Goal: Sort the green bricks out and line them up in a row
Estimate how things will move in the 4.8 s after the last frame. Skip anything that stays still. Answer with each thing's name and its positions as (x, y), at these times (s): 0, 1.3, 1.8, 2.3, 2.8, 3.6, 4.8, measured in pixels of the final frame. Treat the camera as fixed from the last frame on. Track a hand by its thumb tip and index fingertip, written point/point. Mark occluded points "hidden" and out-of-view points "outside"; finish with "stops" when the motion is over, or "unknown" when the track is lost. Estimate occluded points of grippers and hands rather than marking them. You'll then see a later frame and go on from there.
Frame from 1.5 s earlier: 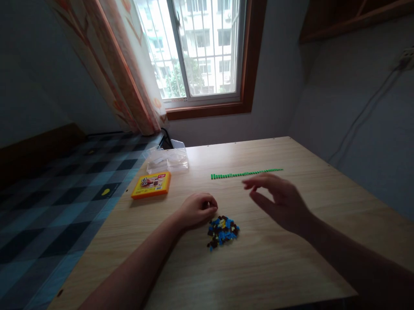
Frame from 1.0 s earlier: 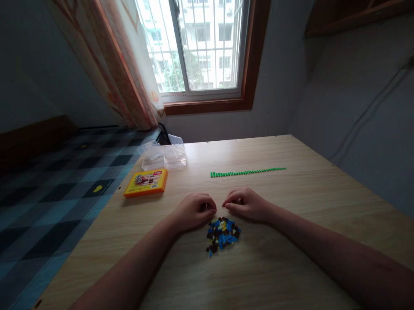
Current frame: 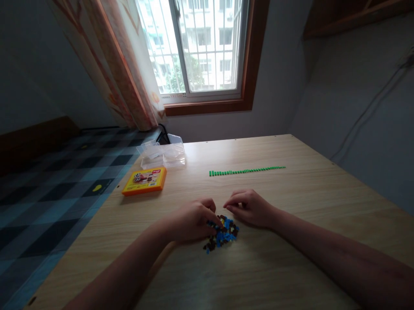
wide brown brick: hidden hidden hidden hidden (217, 211) (215, 210) (216, 202)
left hand: (213, 234)/(224, 229) (206, 199)/(208, 198) (209, 205)/(213, 208) (209, 203)/(213, 207) (208, 219)/(213, 219) (208, 214)/(212, 215) (206, 211)/(210, 211)
right hand: (228, 209)/(225, 212) (228, 216)/(223, 217) (225, 218)/(221, 218) (225, 211)/(222, 213) (224, 215)/(221, 218) (224, 218)/(216, 218) (227, 207)/(219, 209)

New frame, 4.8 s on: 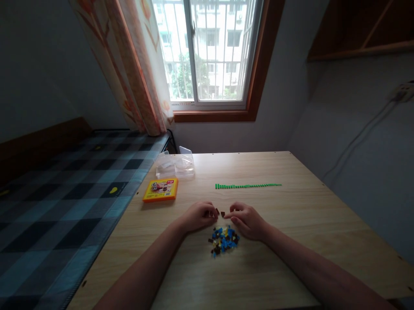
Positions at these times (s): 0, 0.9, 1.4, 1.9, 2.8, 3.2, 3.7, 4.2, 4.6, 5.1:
left hand: (214, 220)/(217, 221) (214, 219)/(212, 218) (212, 240)/(207, 228) (211, 216)/(203, 217) (213, 222)/(201, 220) (214, 222)/(201, 220) stops
right hand: (232, 219)/(225, 219) (230, 240)/(220, 230) (230, 240)/(220, 230) (233, 233)/(227, 229) (241, 229)/(238, 238) (240, 229)/(238, 239) (242, 228)/(239, 237) (243, 227)/(239, 235) (246, 222)/(242, 231) (240, 222)/(235, 229)

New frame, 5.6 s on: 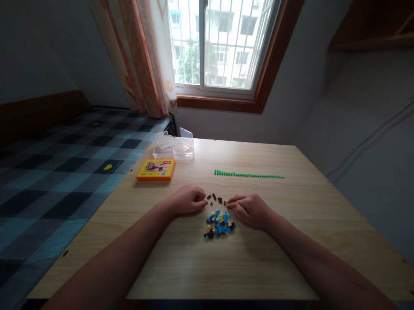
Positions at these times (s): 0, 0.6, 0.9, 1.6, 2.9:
small brown brick: hidden hidden (232, 224) (232, 204) (225, 202)
right hand: (234, 206)/(226, 210) (241, 218)/(232, 223) (237, 224)/(232, 226) (238, 204)/(234, 207) (239, 222)/(235, 225)

